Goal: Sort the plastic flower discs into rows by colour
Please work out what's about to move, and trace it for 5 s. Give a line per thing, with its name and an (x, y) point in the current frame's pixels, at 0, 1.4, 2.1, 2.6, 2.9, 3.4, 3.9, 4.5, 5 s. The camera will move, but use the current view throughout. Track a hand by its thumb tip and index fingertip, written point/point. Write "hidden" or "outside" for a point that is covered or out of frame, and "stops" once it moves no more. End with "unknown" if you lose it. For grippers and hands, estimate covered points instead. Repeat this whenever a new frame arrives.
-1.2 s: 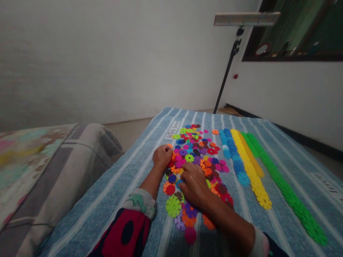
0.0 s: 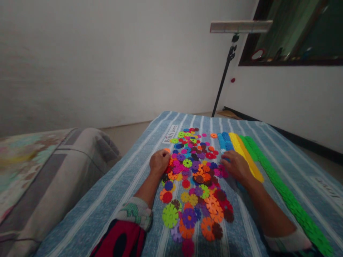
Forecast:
right hand: (222, 159)/(219, 160) (185, 181)/(185, 183) (183, 166)/(183, 164) (191, 167)/(191, 163) (175, 182)/(177, 176) (194, 160)/(198, 154) (189, 172)/(193, 164) (195, 183)/(198, 174) (185, 199)/(185, 185)

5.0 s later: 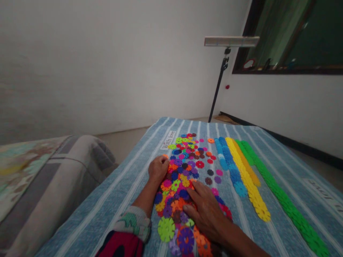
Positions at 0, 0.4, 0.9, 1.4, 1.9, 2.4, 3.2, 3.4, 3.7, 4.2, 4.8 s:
orange flower disc: hidden hidden (213, 231) (213, 231) (213, 231) (213, 231) (217, 228) (217, 230) (223, 223) (219, 169) (211, 142)
right hand: (185, 207)/(185, 193) (185, 213)/(183, 206) (197, 218)/(193, 211) (205, 209)/(200, 194) (198, 200)/(198, 204) (214, 189)/(214, 200) (219, 229)/(224, 230) (221, 229)/(226, 235) (226, 224)/(229, 229) (219, 169)/(223, 174) (214, 144)/(214, 145)

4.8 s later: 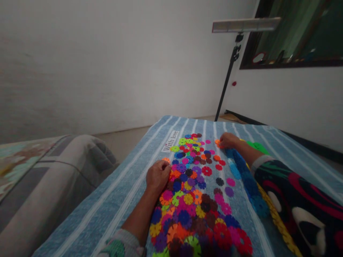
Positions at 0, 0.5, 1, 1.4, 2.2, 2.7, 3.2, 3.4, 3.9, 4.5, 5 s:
right hand: (222, 146)/(222, 147) (221, 145)/(219, 142) (220, 148)/(216, 143) (221, 145)/(218, 142) (226, 140)/(225, 137) (220, 147)/(222, 145) (220, 144)/(222, 142) (219, 143)/(222, 142) (219, 147)/(222, 142) (221, 144)/(223, 139) (223, 143)/(224, 140)

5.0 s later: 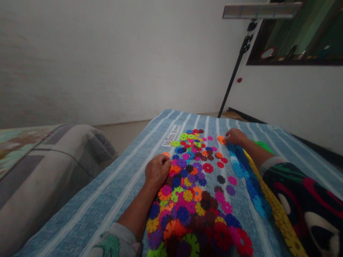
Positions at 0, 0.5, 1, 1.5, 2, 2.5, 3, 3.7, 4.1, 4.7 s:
orange flower disc: hidden hidden outside outside outside outside outside (229, 252) (222, 232) (224, 141)
right hand: (225, 140)/(226, 138) (222, 140)/(223, 137) (214, 169)/(211, 168) (199, 197)/(197, 192) (203, 197)/(204, 192) outside outside (231, 253)/outside (233, 254)/(229, 255) (228, 142)/(227, 142)

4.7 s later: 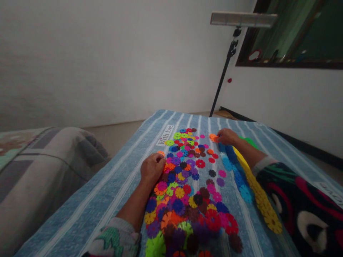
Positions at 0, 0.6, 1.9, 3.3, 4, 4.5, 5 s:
orange flower disc: (204, 254) (204, 254) (204, 254) (208, 240) (215, 139) stops
right hand: (218, 140)/(217, 140) (217, 140)/(215, 139) (213, 203)/(215, 208) (211, 228)/(214, 234) (217, 138)/(217, 140) (217, 140)/(216, 141) (191, 186)/(190, 188)

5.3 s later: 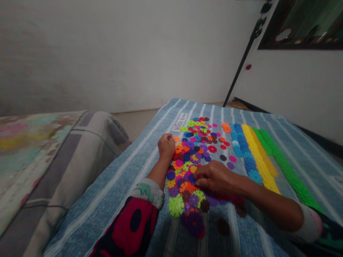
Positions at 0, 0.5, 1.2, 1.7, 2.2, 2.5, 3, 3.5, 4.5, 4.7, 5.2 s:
orange flower disc: (187, 189) (187, 189) (186, 189) (187, 187) (202, 158) (229, 130) stops
purple flower disc: (194, 222) (194, 222) (194, 222) (194, 222) (194, 222) (194, 222) (194, 222) (194, 222) (197, 190) (197, 185) (211, 171)
right hand: (198, 184)/(201, 189) (196, 202)/(189, 200) (194, 187)/(188, 187) (192, 189)/(189, 190) (204, 157)/(205, 158) (229, 129)/(231, 131) (229, 129)/(228, 130) (227, 134)/(225, 135) (200, 220)/(192, 212) (204, 192)/(199, 187) (193, 201)/(188, 195)

